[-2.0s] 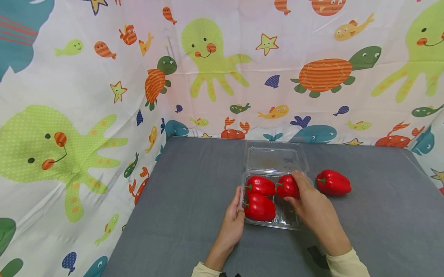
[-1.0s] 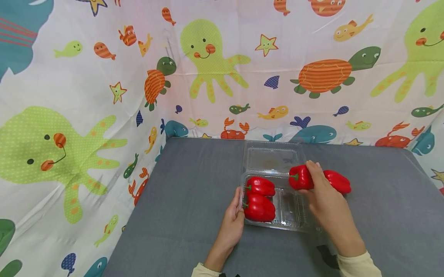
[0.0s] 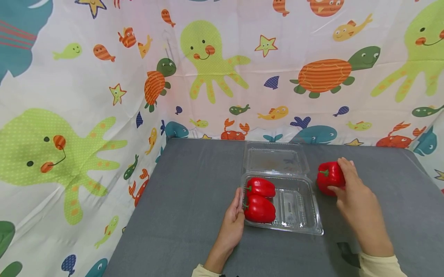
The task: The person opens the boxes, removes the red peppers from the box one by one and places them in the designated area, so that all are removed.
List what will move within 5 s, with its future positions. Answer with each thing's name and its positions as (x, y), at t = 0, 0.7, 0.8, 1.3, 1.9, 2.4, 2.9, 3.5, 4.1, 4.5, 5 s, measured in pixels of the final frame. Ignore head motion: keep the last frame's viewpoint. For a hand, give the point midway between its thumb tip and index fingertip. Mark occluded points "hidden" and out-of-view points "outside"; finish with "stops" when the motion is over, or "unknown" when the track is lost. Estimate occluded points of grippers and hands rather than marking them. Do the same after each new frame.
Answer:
red bell pepper: (334, 175) (356, 176) (358, 177) (365, 179) (369, 184) (371, 187) stops
right hand: (335, 175) (356, 176) (358, 176) (367, 178) (372, 183) (373, 185) (372, 187) (369, 187) (367, 185) (368, 186) (371, 186)

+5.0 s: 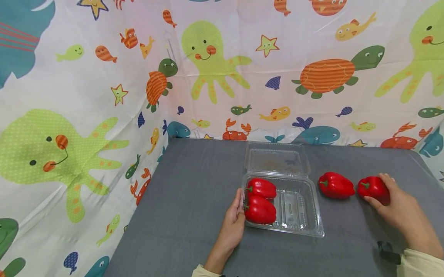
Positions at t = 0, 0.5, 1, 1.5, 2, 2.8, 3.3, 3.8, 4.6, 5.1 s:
right hand: (375, 188) (371, 181) (332, 180) (285, 194) (261, 205) (256, 206) (256, 207) (257, 207) (261, 207) (265, 205)

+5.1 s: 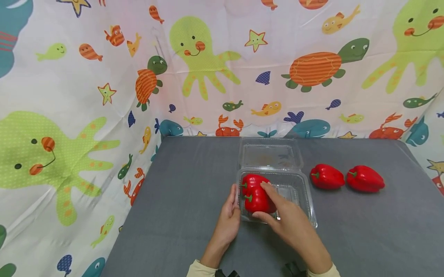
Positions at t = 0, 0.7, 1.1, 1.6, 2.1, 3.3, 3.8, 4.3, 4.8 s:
red bell pepper: (261, 200) (272, 193) (284, 189) (298, 186) (311, 186) (333, 192) (335, 196) (334, 198) (334, 200)
right hand: (259, 199) (272, 193) (282, 189) (297, 186) (311, 186) (331, 192) (332, 195) stops

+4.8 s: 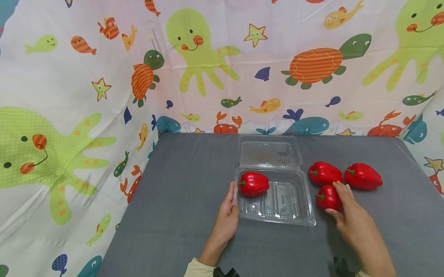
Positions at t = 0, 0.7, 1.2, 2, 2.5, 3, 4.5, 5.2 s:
right hand: (329, 196) (330, 197) (328, 194) (321, 189) (300, 184) (278, 183) (253, 183) (252, 183)

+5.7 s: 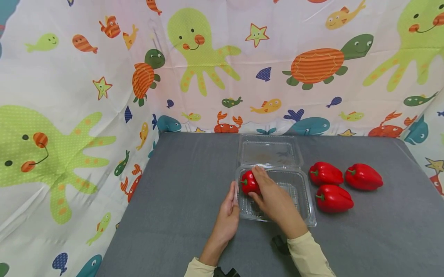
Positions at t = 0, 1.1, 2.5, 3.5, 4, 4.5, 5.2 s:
red bell pepper: (255, 183) (257, 183) (279, 176) (313, 173) (324, 174) (338, 174) (363, 182)
right hand: (252, 182) (255, 181) (279, 175) (312, 173) (325, 173) (339, 173) (366, 179)

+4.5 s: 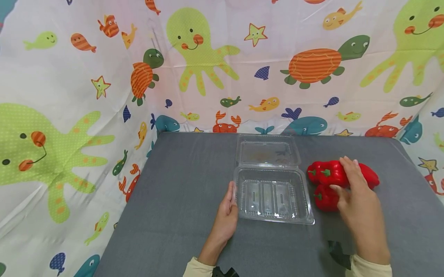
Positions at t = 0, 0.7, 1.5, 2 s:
red bell pepper: (335, 174) (360, 182) (369, 195) (367, 199)
right hand: (337, 172) (363, 179) (372, 192) (368, 197)

